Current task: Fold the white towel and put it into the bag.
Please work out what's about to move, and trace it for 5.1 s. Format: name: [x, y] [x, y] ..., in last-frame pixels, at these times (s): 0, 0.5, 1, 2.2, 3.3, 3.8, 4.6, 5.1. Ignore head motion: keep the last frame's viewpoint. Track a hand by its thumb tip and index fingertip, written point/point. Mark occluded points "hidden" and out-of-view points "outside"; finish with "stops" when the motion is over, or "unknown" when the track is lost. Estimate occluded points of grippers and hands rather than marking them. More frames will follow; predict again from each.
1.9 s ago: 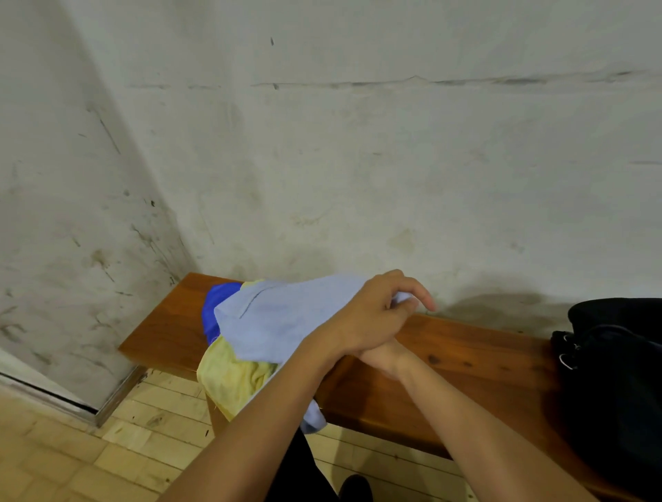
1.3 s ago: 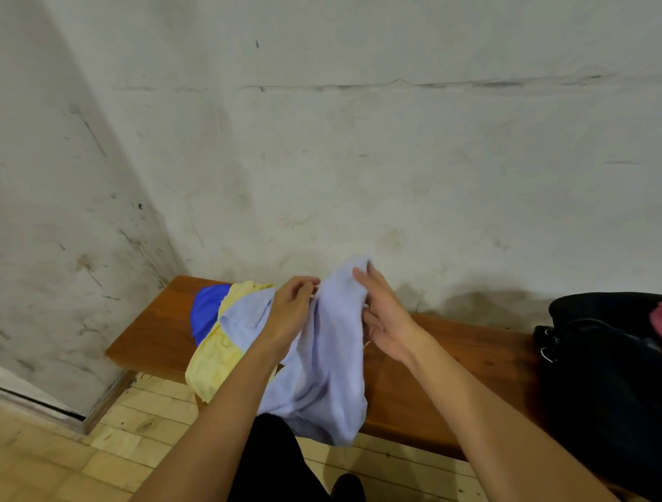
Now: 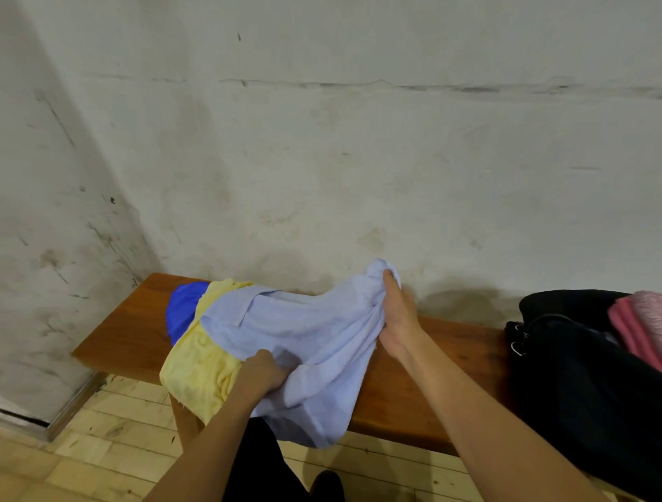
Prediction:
pale bluish-white towel: [310, 347] [320, 347] [326, 327] [372, 316] [382, 274] [396, 248] [377, 371] [379, 381]
left hand: [293, 357]/[274, 368] [308, 321]/[313, 321] [295, 272]/[301, 270] [295, 246]/[291, 248] [310, 218]/[313, 226] [321, 204]/[337, 209] [306, 408]/[294, 405] [315, 350]/[315, 346]
right hand: [382, 270]/[367, 277] [380, 276]/[372, 287] [423, 262]/[409, 277] [470, 231]/[472, 230] [469, 218]/[457, 212] [488, 212]/[470, 219] unknown

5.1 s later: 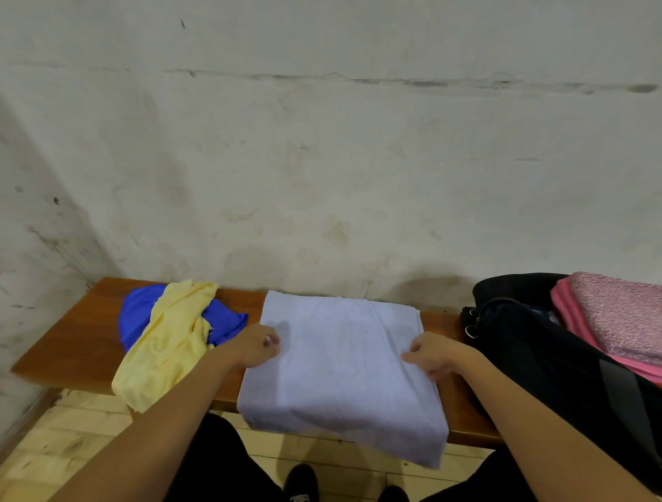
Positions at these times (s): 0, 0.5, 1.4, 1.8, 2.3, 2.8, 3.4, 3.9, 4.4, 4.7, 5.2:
left hand: [278, 347]/[279, 343] [273, 362]/[279, 336] [281, 319]/[270, 304] [277, 309]/[277, 305] [274, 309]/[275, 318] [269, 308]/[272, 316] [268, 312]/[270, 315] [274, 320]/[270, 323] [275, 326]/[270, 326] [276, 326]/[273, 325] [265, 310]/[267, 311]
right hand: [404, 353]/[413, 361] [410, 364]/[414, 336] [400, 322]/[407, 303] [390, 320]/[397, 320] [397, 334]/[403, 337] [419, 315]/[421, 324] [417, 323]/[414, 331] [415, 316]/[411, 316] [425, 320]/[421, 319] [428, 322]/[426, 318] [423, 317]/[420, 314]

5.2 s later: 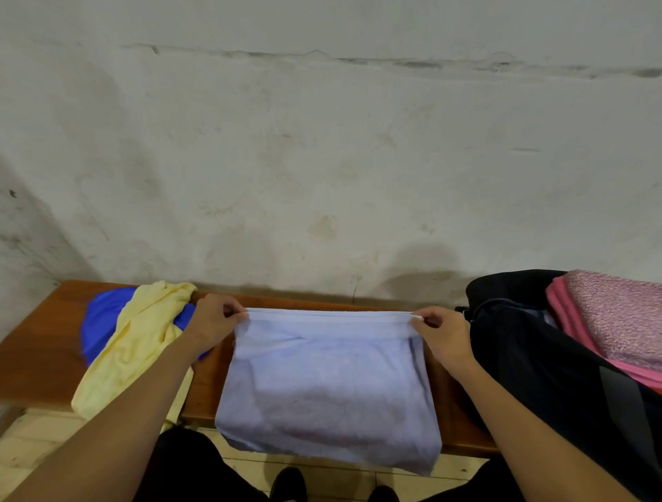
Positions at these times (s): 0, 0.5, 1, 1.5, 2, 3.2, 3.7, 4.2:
pale bluish-white towel: [329, 383] [328, 382] [327, 393] [328, 389] [330, 348] [337, 227] [338, 256] [333, 319]
left hand: [244, 315]/[246, 316] [234, 309]/[235, 311] [232, 332]/[231, 332] [234, 324]/[233, 318] [224, 245]/[230, 247] [226, 186]/[228, 181] [233, 195]/[230, 192] [233, 292]/[235, 291]
right hand: [414, 320]/[411, 317] [420, 312]/[418, 310] [420, 335]/[416, 335] [422, 325]/[421, 326] [438, 250]/[431, 248] [458, 188]/[452, 187] [452, 196]/[448, 195] [438, 320]/[437, 313]

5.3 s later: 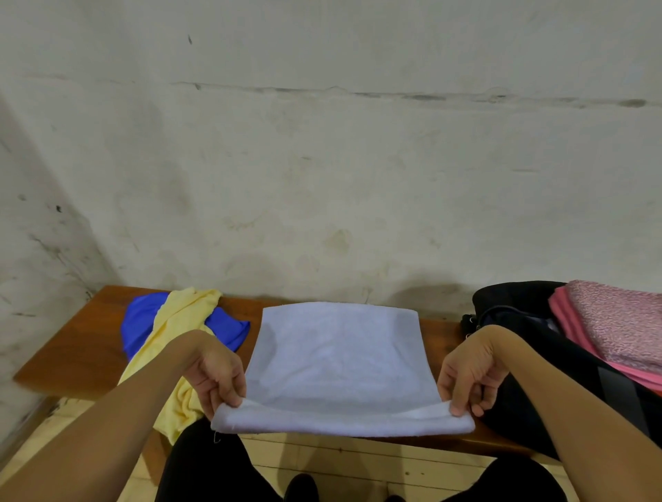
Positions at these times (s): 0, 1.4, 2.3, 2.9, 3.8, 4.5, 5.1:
pale bluish-white towel: hidden [335, 367] [337, 358] [336, 356] [342, 285] [335, 335] [336, 340]

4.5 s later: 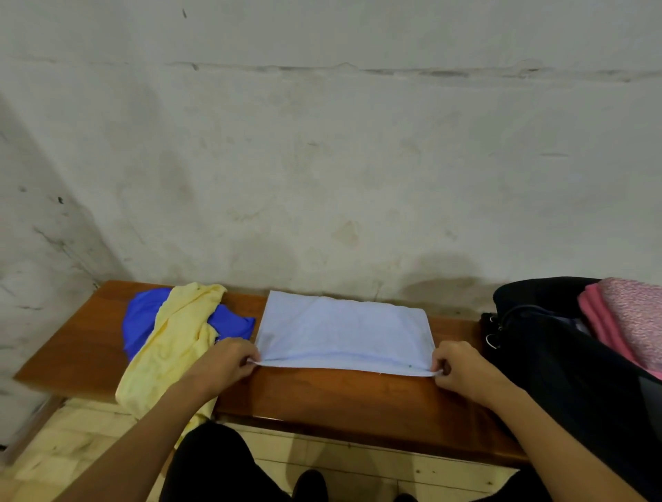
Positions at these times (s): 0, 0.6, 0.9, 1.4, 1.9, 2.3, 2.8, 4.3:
pale bluish-white towel: [344, 334] [346, 341] [345, 341] [345, 341] [345, 339] [345, 339] [345, 339] [352, 363]
left hand: [254, 365]/[259, 361] [255, 352]/[256, 349] [249, 352]/[253, 352] [257, 366]/[262, 370] [279, 341]/[278, 342] [328, 340]/[317, 308] [292, 337]/[282, 316] [274, 329]/[273, 308]
right hand: [439, 377]/[437, 378] [431, 370]/[433, 365] [433, 365]/[439, 364] [434, 370]/[433, 373] [415, 359]/[411, 344] [374, 342]/[383, 312] [403, 338]/[417, 320] [431, 339]/[431, 324]

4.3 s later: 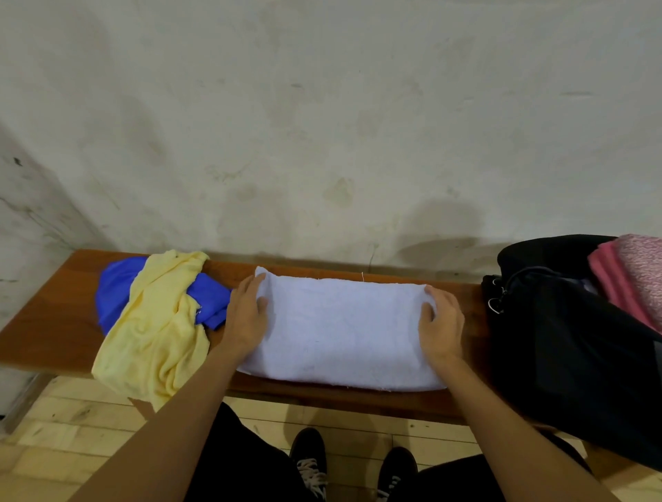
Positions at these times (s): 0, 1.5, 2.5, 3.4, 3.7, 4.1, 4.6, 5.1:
pale bluish-white towel: [345, 331] [340, 331] [340, 331] [340, 331] [340, 331] [340, 331] [344, 332] [365, 334]
left hand: [261, 298]/[260, 275] [344, 329]/[337, 288] [293, 309]/[275, 280] [318, 317]/[310, 286] [296, 313]/[277, 287] [271, 315]/[240, 306] [263, 320]/[254, 318] [321, 320]/[312, 269]
right hand: [430, 304]/[429, 289] [352, 326]/[360, 289] [381, 316]/[401, 285] [363, 323]/[374, 289] [367, 322]/[378, 290] [360, 325]/[362, 294] [326, 334]/[322, 305] [310, 298]/[297, 301]

